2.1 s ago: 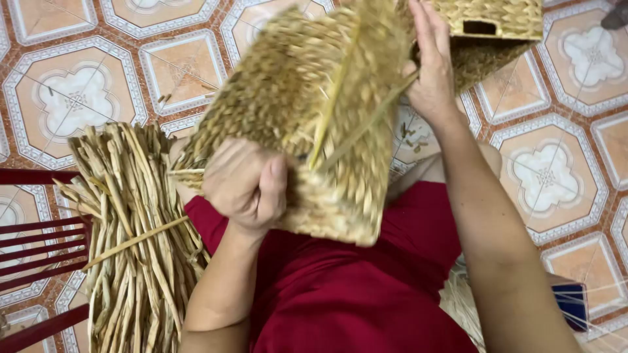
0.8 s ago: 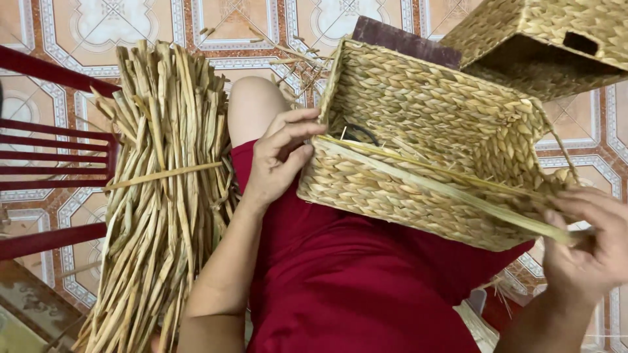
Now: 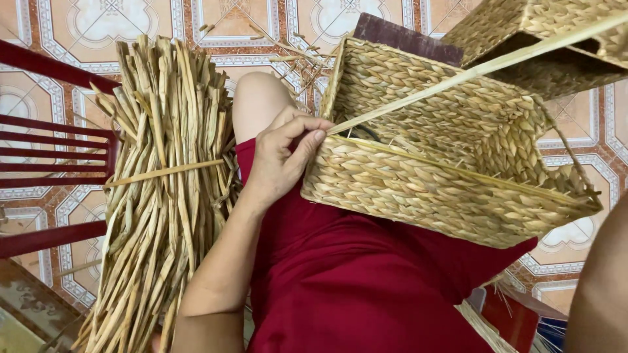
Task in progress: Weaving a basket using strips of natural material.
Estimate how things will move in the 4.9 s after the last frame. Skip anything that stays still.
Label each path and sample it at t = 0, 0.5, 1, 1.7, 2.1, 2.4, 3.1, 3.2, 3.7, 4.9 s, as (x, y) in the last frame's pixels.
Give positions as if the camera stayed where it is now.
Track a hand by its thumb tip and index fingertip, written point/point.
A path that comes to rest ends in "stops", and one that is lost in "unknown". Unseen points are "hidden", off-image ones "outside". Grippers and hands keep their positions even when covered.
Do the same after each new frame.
woven rectangular basket with unfinished rim: (446, 145) (433, 142) (439, 140) (444, 138) (448, 140) (446, 139) (448, 141) (447, 139) (449, 143) (442, 132)
long flat pale weaving strip: (481, 71) (454, 62) (455, 80) (416, 104) (416, 77) (396, 61) (349, 107) (327, 181) (327, 250) (490, 178)
left hand: (322, 135)/(329, 123) (329, 145)/(323, 131) (326, 142)/(325, 132) (327, 147)/(320, 122) (324, 152)/(331, 126) (320, 132)/(323, 127) (319, 132)/(315, 119) (319, 131)/(315, 117) (316, 131)/(312, 118) (327, 150)/(330, 129)

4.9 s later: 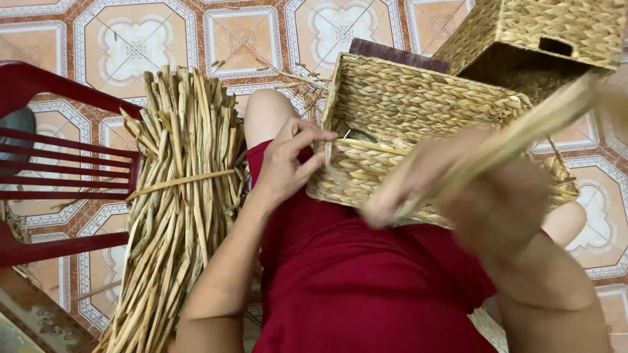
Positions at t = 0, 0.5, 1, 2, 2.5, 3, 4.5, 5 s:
long flat pale weaving strip: (471, 162) (414, 60) (396, 60) (361, 65) (362, 67) (361, 67) (414, 229) (380, 215)
left hand: (328, 154)/(331, 135) (336, 132)/(331, 132) (336, 130)/(333, 128) (336, 148)/(332, 124) (337, 145)/(331, 131) (335, 150)/(334, 121) (329, 127)/(322, 128) (330, 133)/(332, 128)

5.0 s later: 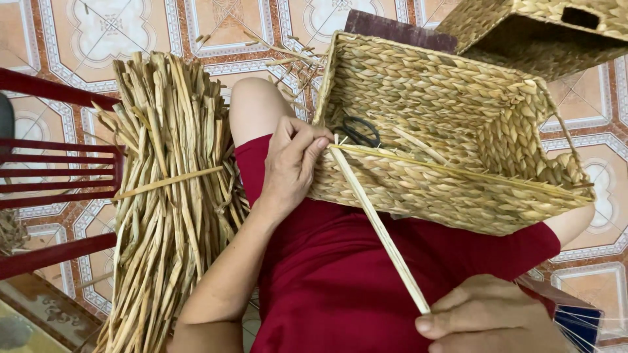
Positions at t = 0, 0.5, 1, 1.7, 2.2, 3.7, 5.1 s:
woven rectangular basket with unfinished rim: (444, 132) (448, 134) (448, 134) (448, 134) (448, 134) (444, 141) (430, 132)
long flat pale weaving strip: (383, 235) (415, 250) (417, 287) (421, 272) (427, 266) (365, 244) (388, 193)
left hand: (326, 140)/(328, 135) (390, 211)/(402, 211) (386, 219)/(407, 210) (400, 248)/(408, 242) (414, 265)/(410, 259) (345, 169)/(344, 149) (330, 133)/(318, 87)
right hand: outside/(447, 335) (446, 338)/(439, 319) (409, 252)/(404, 238) (463, 270)/(452, 265) (448, 233)/(444, 232) (603, 243)/(576, 240) (576, 178)/(589, 144)

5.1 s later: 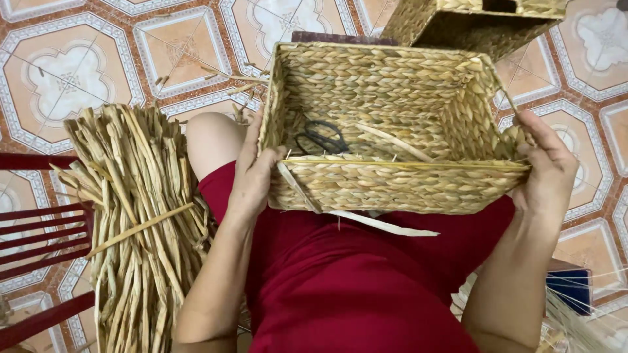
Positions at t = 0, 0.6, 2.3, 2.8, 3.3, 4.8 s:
woven rectangular basket with unfinished rim: (388, 129) (388, 106) (379, 109) (378, 106) (378, 104) (386, 106)
long flat pale weaving strip: (339, 213) (339, 213) (340, 66) (327, 63) (334, 60) (310, 79)
left hand: (280, 152)/(263, 110) (262, 123)/(256, 97) (291, 145)/(290, 134) (290, 140)/(289, 136) (288, 135)/(287, 133) (299, 150)/(292, 135)
right hand: (523, 149)/(527, 115) (556, 135)/(559, 117) unknown

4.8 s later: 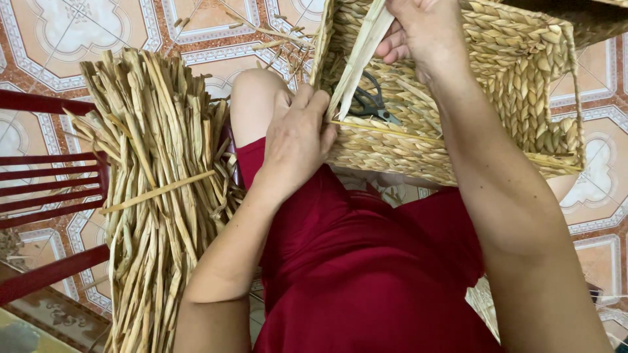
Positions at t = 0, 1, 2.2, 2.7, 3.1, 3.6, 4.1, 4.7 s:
long flat pale weaving strip: (361, 49) (350, 78) (350, 256) (376, 42) (381, 37) (361, 45) (359, 46) (347, 66)
left hand: (331, 130)/(327, 111) (328, 108)/(319, 113) (321, 124)/(330, 115) (334, 122)/(325, 117) (334, 129)/(328, 115) (331, 130)/(324, 108) (332, 127)/(324, 108) (338, 122)/(333, 113)
right hand: outside/(381, 18) (336, 185)/(336, 184) (424, 318)/(381, 296) unknown

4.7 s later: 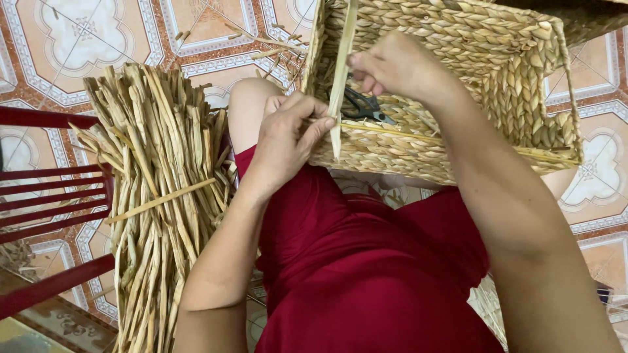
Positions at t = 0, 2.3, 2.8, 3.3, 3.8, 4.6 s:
long flat pale weaving strip: (341, 69) (369, 47) (374, 45) (367, 50) (359, 57) (363, 216)
left hand: (333, 124)/(329, 116) (335, 116)/(333, 115) (344, 127)/(335, 120) (340, 129)/(331, 121) (336, 132)/(328, 113) (335, 112)/(327, 117)

